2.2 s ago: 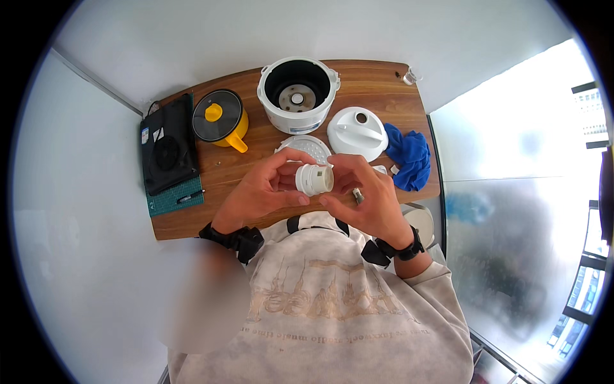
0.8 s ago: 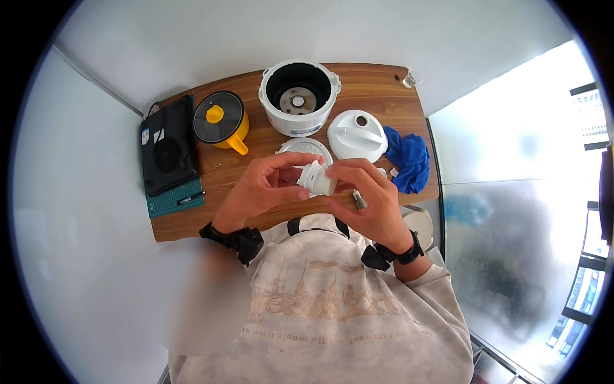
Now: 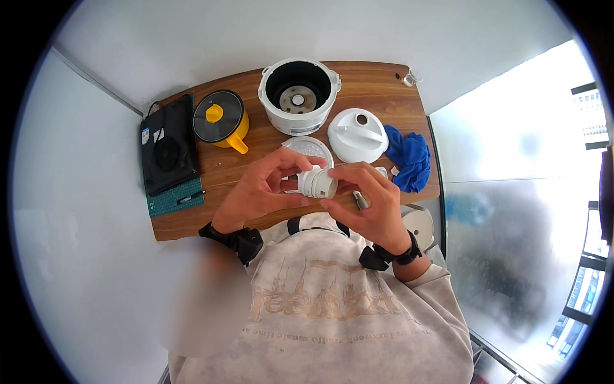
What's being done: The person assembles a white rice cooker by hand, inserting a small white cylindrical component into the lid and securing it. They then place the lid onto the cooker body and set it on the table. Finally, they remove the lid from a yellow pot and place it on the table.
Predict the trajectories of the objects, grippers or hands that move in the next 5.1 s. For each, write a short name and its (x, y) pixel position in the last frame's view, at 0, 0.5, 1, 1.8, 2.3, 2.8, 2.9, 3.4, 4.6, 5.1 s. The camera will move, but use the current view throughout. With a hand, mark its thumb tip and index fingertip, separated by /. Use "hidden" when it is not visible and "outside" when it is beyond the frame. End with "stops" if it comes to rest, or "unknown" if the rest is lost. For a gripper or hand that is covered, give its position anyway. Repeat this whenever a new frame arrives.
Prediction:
left hand: (309, 204)/(309, 169) (303, 190)/(305, 167) (306, 193)/(310, 166) (304, 183)/(316, 163) (306, 177)/(319, 165) (303, 166)/(318, 177) (301, 162)/(316, 176) (303, 161)/(313, 172) (296, 164)/(312, 155) (295, 160)/(316, 162)
right hand: (324, 202)/(331, 174) (325, 201)/(328, 175) (325, 203)/(328, 176) (328, 202)/(326, 177) (330, 204)/(324, 180) (320, 204)/(323, 174) (316, 202)/(320, 174) (313, 199)/(318, 173) (332, 186)/(335, 161) (330, 194)/(321, 166)

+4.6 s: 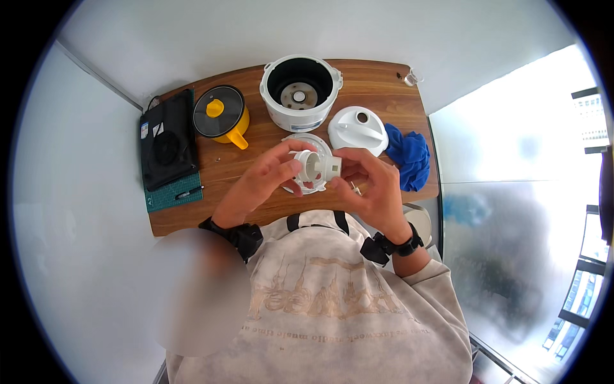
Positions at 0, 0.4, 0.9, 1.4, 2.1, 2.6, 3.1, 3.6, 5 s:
left hand: (298, 159)/(313, 150) (297, 154)/(318, 157) (296, 152)/(314, 165) stops
right hand: (333, 181)/(337, 156) (332, 189)/(324, 161) (334, 192)/(322, 167) (333, 191)/(320, 173) (323, 195)/(330, 164) (326, 195)/(327, 165) (326, 197)/(324, 168) (327, 197)/(321, 170) (324, 193)/(329, 167)

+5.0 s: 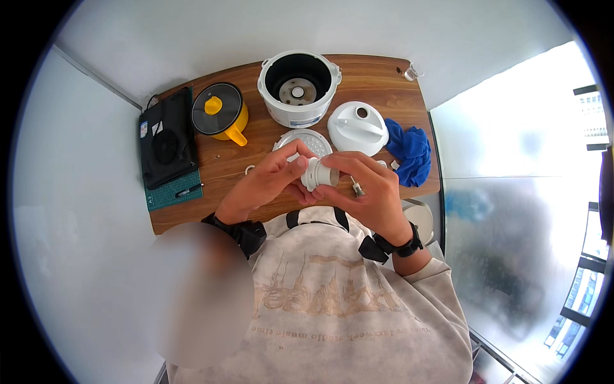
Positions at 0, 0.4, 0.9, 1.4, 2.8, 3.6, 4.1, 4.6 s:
left hand: (304, 153)/(313, 164) (301, 153)/(312, 165) (301, 154)/(313, 168) (303, 159)/(317, 170) (314, 185)/(320, 163) (313, 195)/(316, 160) stops
right hand: (322, 189)/(326, 162) (322, 192)/(321, 165) (324, 195)/(321, 176) (326, 197)/(322, 181) (330, 192)/(326, 164) (328, 193)/(326, 166) stops

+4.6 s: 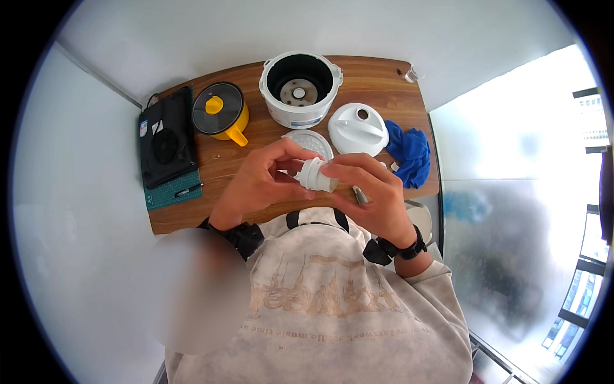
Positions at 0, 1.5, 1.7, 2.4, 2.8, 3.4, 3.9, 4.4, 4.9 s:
left hand: (313, 197)/(313, 158) (316, 200)/(312, 167) (314, 200)/(311, 168) (309, 199)/(314, 155) (307, 194)/(311, 152) (305, 163)/(320, 153) (307, 157)/(323, 160) (307, 159)/(322, 163) (305, 157)/(322, 166)
right hand: (332, 194)/(325, 168) (318, 197)/(329, 170) (320, 197)/(328, 170) (327, 195)/(330, 168) (328, 194)/(331, 166) stops

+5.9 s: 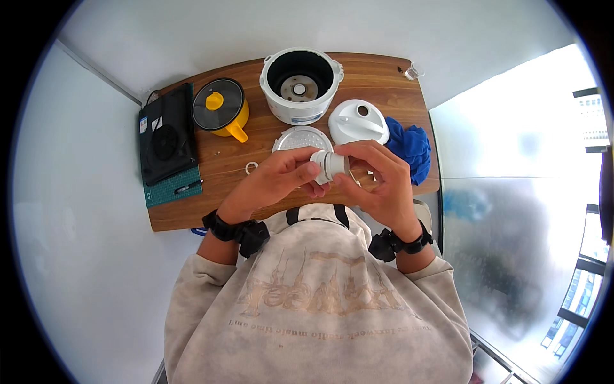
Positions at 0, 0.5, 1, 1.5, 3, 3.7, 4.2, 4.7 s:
small white cylindrical component: (328, 166) (326, 166) (325, 167) (323, 163) (323, 169) (322, 167) (332, 167) (349, 178)
left hand: (319, 164)/(334, 162) (314, 163)/(330, 165) (323, 178)/(331, 153) (323, 177)/(330, 149) (317, 171)/(324, 167) (312, 171)/(328, 159) (330, 178)/(337, 153) (353, 192)/(342, 166)
right hand: (337, 179)/(338, 152) (334, 182)/(333, 156) (332, 184)/(332, 156) (329, 180)/(330, 153) (336, 171)/(342, 156) (324, 184)/(331, 154) (342, 186)/(342, 153) (355, 194)/(361, 171)

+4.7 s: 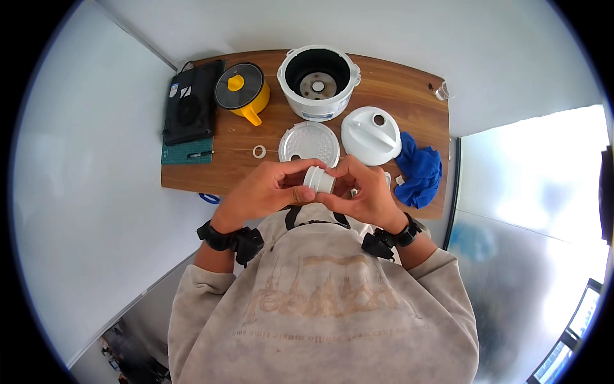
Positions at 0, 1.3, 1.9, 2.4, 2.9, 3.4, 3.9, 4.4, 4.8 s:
small white cylindrical component: (319, 180) (271, 154) (266, 161) (290, 164) (318, 163) (336, 163) (326, 164) (305, 159) (297, 163)
left hand: (317, 194)/(321, 167) (274, 157)/(274, 148) (270, 167)/(268, 155) (279, 160)/(287, 161) (285, 161)/(289, 163) (291, 154)/(272, 143) (304, 161)/(301, 150) (281, 161)/(275, 156) (284, 161)/(281, 157)
right hand: (320, 197)/(333, 176) (370, 163)/(371, 161) (349, 164)/(350, 161) (308, 174)/(305, 161) (316, 173)/(318, 161) (331, 166)/(337, 165) (321, 161)/(328, 175) (296, 165)/(307, 159) (290, 160)/(307, 159)

